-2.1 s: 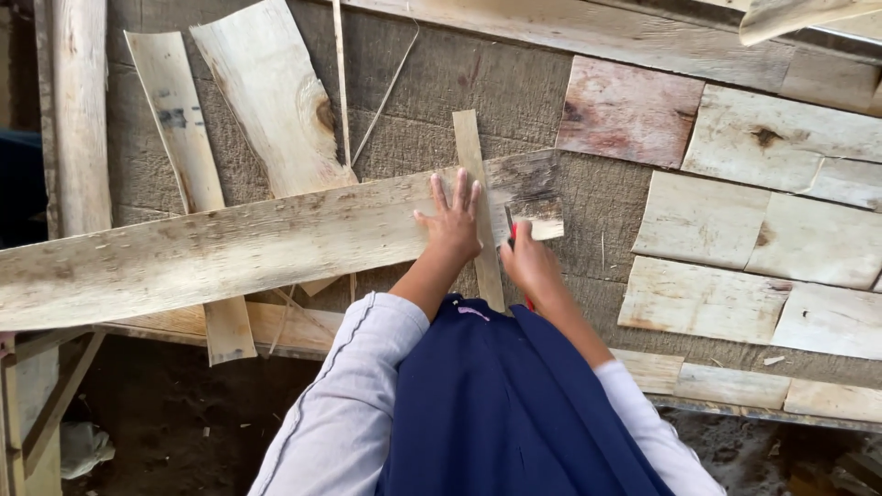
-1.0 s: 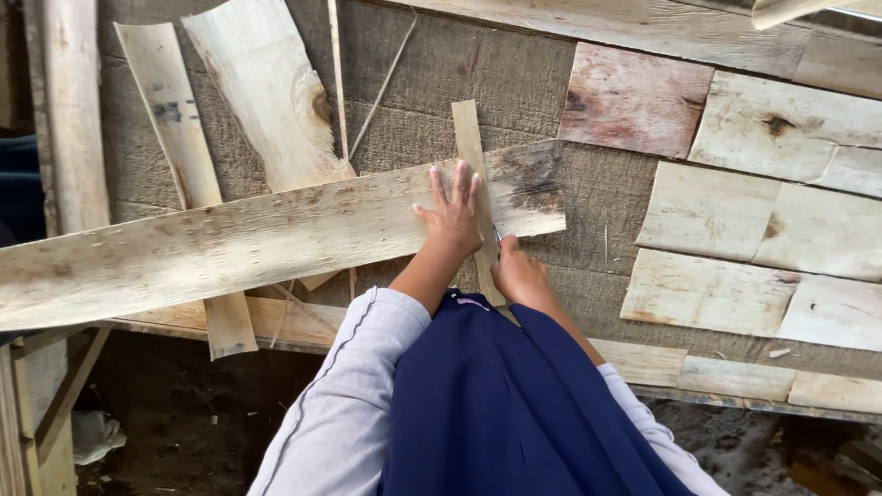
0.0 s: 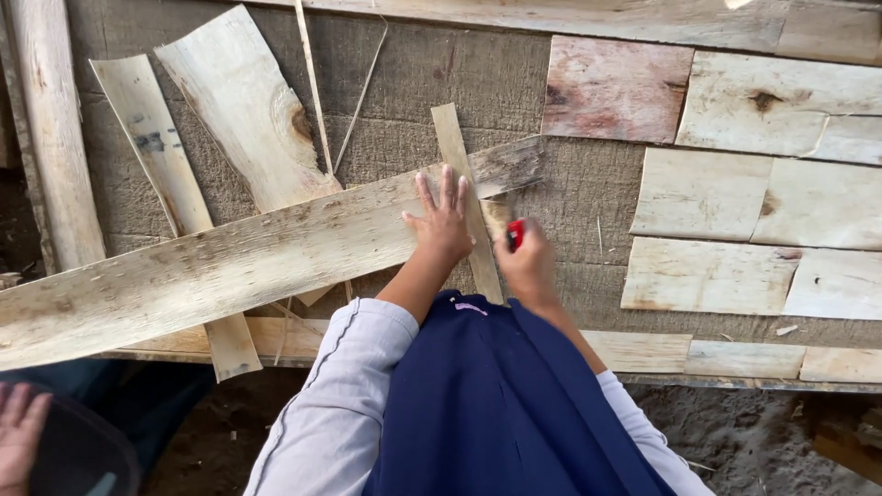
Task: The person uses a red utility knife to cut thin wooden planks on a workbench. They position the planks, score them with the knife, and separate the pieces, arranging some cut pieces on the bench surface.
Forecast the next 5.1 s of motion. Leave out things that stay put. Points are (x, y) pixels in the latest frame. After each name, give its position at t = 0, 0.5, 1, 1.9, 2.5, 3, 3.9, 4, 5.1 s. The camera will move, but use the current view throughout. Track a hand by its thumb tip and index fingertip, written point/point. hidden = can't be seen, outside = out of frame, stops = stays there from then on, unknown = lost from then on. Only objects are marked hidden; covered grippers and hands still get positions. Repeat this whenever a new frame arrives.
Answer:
red utility knife: (514, 234) (550, 161) (554, 170) (481, 165) (498, 214) (477, 173) (500, 220) (492, 200) (524, 232)
small rectangular wood offcut: (496, 218) (532, 218) (532, 218) (532, 218) (532, 218) (532, 218) (532, 218) (532, 218) (536, 246)
dark jagged wood offcut: (507, 165) (507, 168) (509, 168) (454, 173) (530, 210) (530, 210) (530, 210) (530, 210) (518, 224)
right hand: (500, 238)/(511, 232) (534, 174)/(546, 167) (537, 156)/(550, 156) (473, 166)/(481, 164) (475, 206)/(498, 195) (465, 191)/(486, 180) (489, 243)/(507, 229) (482, 219)/(502, 207) (525, 248)/(530, 232)

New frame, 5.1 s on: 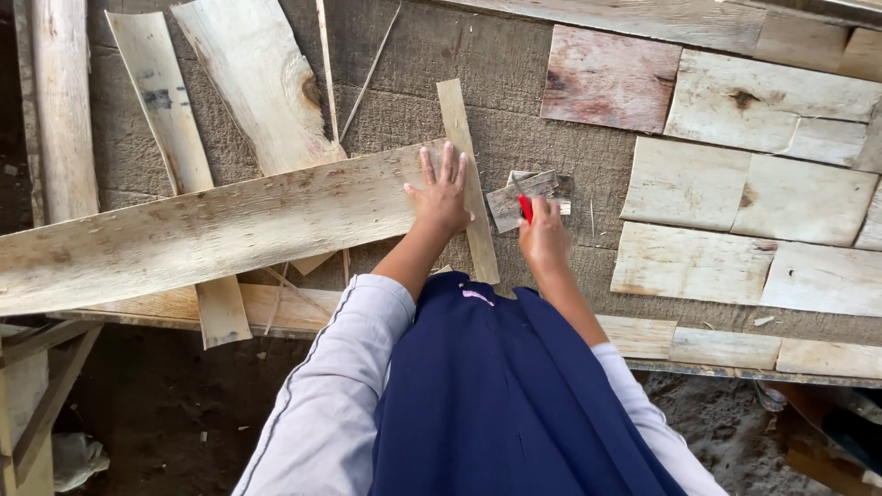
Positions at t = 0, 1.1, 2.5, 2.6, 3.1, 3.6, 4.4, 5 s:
red utility knife: (525, 208) (483, 178) (525, 194) (518, 200) (487, 211) (446, 228) (450, 223) (420, 220)
long thin wooden plank: (223, 231) (179, 242) (316, 213) (318, 213) stops
narrow wooden guide strip: (467, 180) (467, 186) (522, 190) (516, 195) (490, 203) (454, 214) (454, 210) (425, 209)
small rectangular wood offcut: (546, 196) (282, 119) stops
dark jagged wood offcut: (520, 201) (295, 58) stops
left hand: (470, 216)/(463, 157) (423, 237)/(435, 206) (443, 180)/(458, 140) (417, 185)/(420, 146) (410, 197)/(416, 152) (425, 240)/(415, 191) (416, 234)/(407, 198) (398, 216)/(400, 180)
right hand: (526, 223)/(531, 208) (456, 213)/(486, 187) (505, 208)/(529, 194) (503, 214)/(524, 199) (469, 223)/(501, 202) (441, 241)/(465, 200) (443, 234)/(465, 198) (409, 235)/(432, 195)

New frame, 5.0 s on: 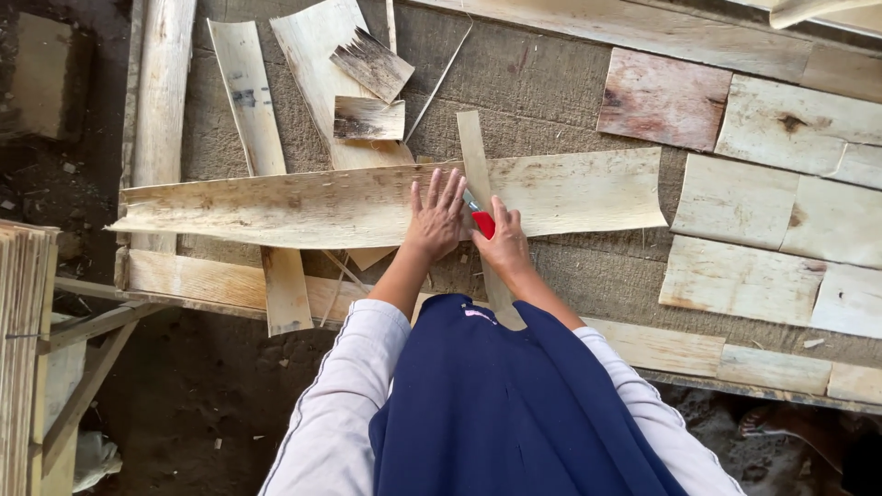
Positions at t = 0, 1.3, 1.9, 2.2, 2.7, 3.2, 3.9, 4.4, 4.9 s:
red utility knife: (481, 220) (482, 256) (481, 255) (517, 243) (500, 243) (502, 242) (504, 244) (548, 219) (502, 223)
long thin wooden plank: (391, 207) (402, 206) stops
left hand: (462, 215)/(466, 181) (482, 229)/(477, 186) (468, 223)/(479, 184) (478, 231)/(478, 184) stops
right hand: (469, 234)/(494, 198) (470, 276)/(494, 235) (471, 275)/(493, 234) (503, 246)/(517, 231) (488, 256)/(490, 232) (489, 253)/(494, 231) (489, 253)/(495, 228) (529, 227)/(540, 215) (499, 241)/(508, 224)

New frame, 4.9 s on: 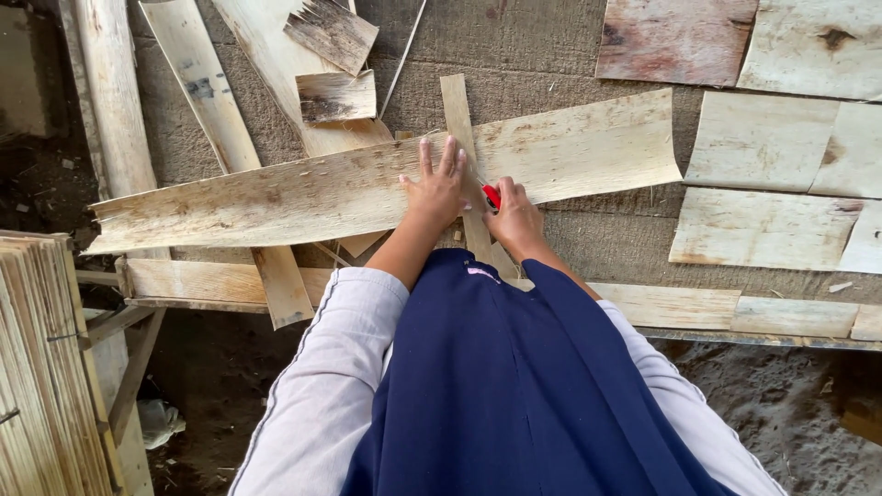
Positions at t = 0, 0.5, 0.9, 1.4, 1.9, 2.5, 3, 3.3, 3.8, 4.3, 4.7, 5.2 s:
red utility knife: (491, 196) (497, 189) (474, 202) (473, 203) (503, 189) (479, 200) (544, 154) (497, 162) (485, 155) (481, 169) (484, 194) (488, 229)
right hand: (489, 216)/(497, 196) (492, 210)/(500, 191) (459, 224)/(482, 182) (459, 223)/(482, 182) (491, 207)/(497, 189) (471, 222)/(479, 183) (528, 149)/(536, 145) (490, 183)/(497, 166) (473, 163)/(490, 157) (470, 163)/(483, 158) (475, 203)/(490, 196) (484, 246)/(497, 239)

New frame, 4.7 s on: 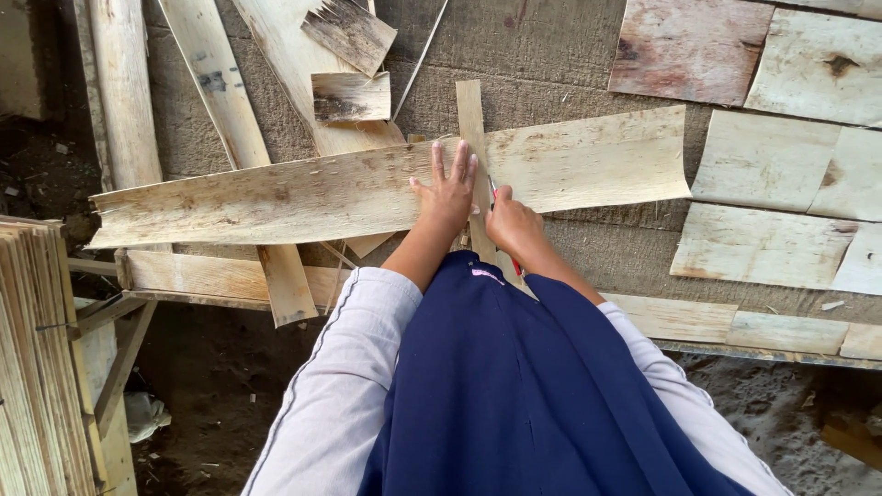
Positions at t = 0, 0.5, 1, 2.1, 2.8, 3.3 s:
red utility knife: (496, 201) (498, 236) (498, 166) (492, 177) (499, 236) (502, 164)
right hand: (487, 210)/(501, 203) (493, 253)/(506, 246) (487, 174)/(504, 165) (485, 187)/(499, 181) (497, 253)/(510, 243) (489, 174)/(510, 163)

